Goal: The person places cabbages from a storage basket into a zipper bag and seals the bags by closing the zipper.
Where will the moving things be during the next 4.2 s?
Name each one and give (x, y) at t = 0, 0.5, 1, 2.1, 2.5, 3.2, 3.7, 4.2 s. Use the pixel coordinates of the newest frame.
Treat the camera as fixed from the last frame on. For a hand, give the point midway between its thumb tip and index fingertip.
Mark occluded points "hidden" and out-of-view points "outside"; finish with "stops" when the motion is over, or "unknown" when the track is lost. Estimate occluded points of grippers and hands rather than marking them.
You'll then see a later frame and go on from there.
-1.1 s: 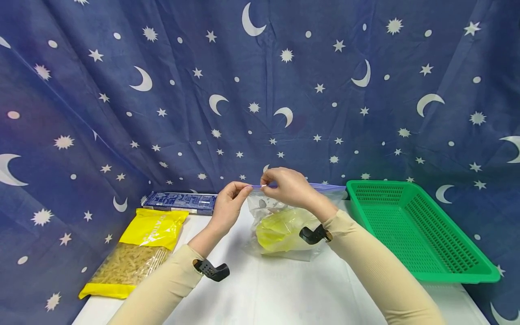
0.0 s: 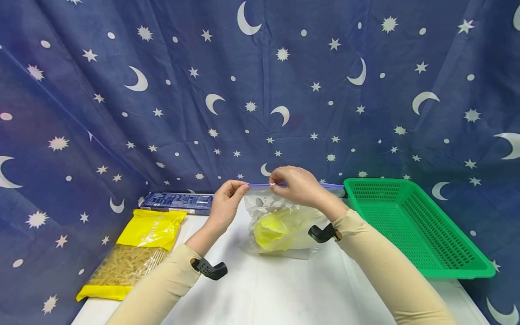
right hand: (271, 187) (279, 187) (287, 188) (305, 189) (313, 189) (323, 189) (330, 190) (330, 193)

